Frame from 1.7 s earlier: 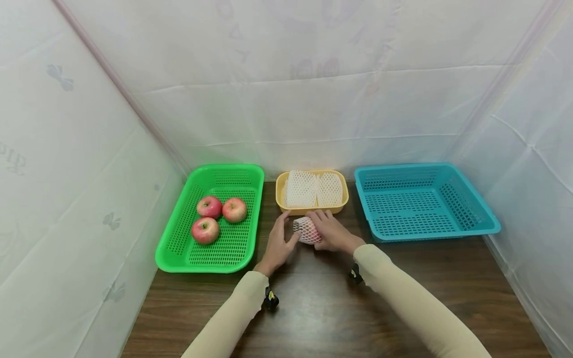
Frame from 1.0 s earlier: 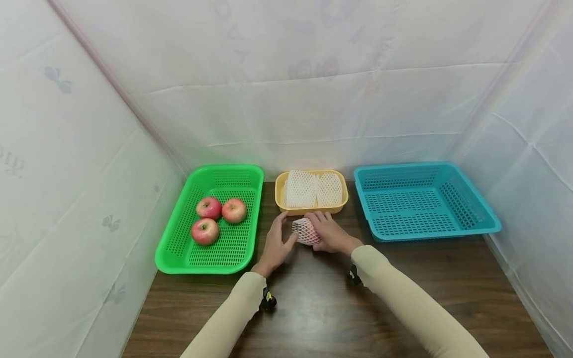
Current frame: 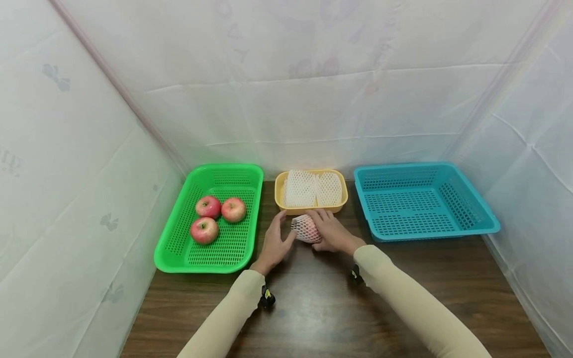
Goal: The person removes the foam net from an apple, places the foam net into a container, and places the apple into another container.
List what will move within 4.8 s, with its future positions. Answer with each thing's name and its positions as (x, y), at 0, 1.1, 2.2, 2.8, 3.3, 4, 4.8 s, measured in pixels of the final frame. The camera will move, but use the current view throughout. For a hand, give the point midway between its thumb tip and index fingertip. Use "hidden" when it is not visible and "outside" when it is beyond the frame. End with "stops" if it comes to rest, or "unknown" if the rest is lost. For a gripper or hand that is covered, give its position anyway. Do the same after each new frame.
white foam net sleeve: (304, 229) (306, 224) (311, 224) (319, 226) (323, 228) (323, 229) (317, 231)
left hand: (283, 221) (284, 221) (290, 220) (301, 225) (309, 226) (305, 227) (298, 231)
right hand: (302, 229) (305, 226) (314, 226) (318, 227) (321, 228) (320, 229) (315, 229)

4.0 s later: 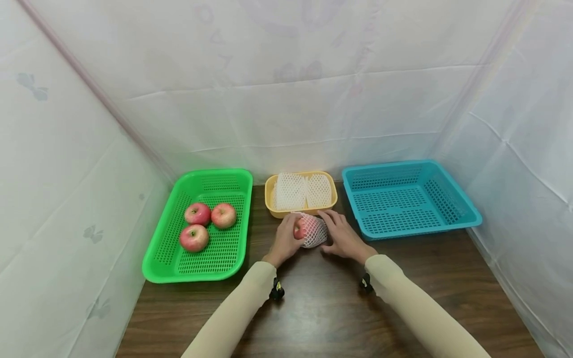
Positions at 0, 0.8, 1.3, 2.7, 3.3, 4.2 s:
red apple: (308, 230) (301, 231) (300, 232) (281, 238) (279, 242) (279, 242)
white foam net sleeve: (314, 230) (308, 232) (307, 232) (297, 233) (297, 232) (304, 200)
left hand: (297, 229) (290, 234) (290, 234) (277, 238) (274, 243) (274, 243)
right hand: (312, 230) (307, 230) (305, 229) (304, 227) (305, 226) (310, 199)

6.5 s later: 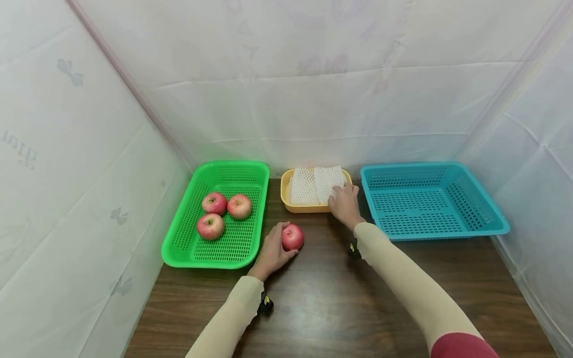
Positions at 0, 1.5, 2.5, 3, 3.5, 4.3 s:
red apple: (292, 237) (292, 237) (295, 237) (295, 237) (294, 232) (286, 217)
left hand: (286, 237) (287, 237) (286, 237) (289, 238) (288, 233) (281, 217)
right hand: (325, 192) (313, 195) (313, 195) (308, 200) (306, 210) (296, 216)

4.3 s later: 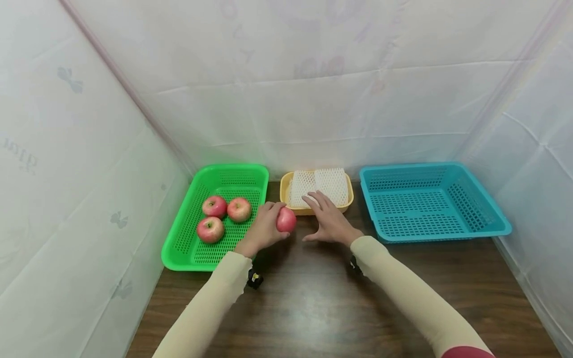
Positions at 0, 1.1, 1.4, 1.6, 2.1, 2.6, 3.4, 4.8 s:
red apple: (286, 220) (252, 208) (244, 209) (238, 209) (230, 213) (223, 216) (219, 219) (237, 224)
left hand: (280, 219) (248, 207) (238, 207) (232, 209) (224, 213) (219, 217) (214, 218) (232, 222)
right hand: (296, 219) (277, 223) (273, 222) (270, 222) (263, 223) (254, 224) (249, 226) (249, 226)

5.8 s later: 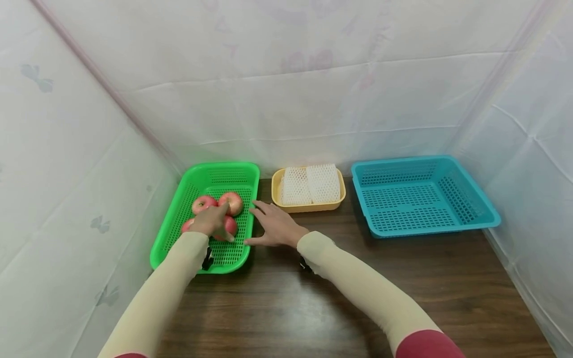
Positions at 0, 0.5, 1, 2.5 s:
left hand: (223, 227) (223, 225) (224, 204) (222, 192)
right hand: (239, 226) (239, 226) (239, 226) (276, 199)

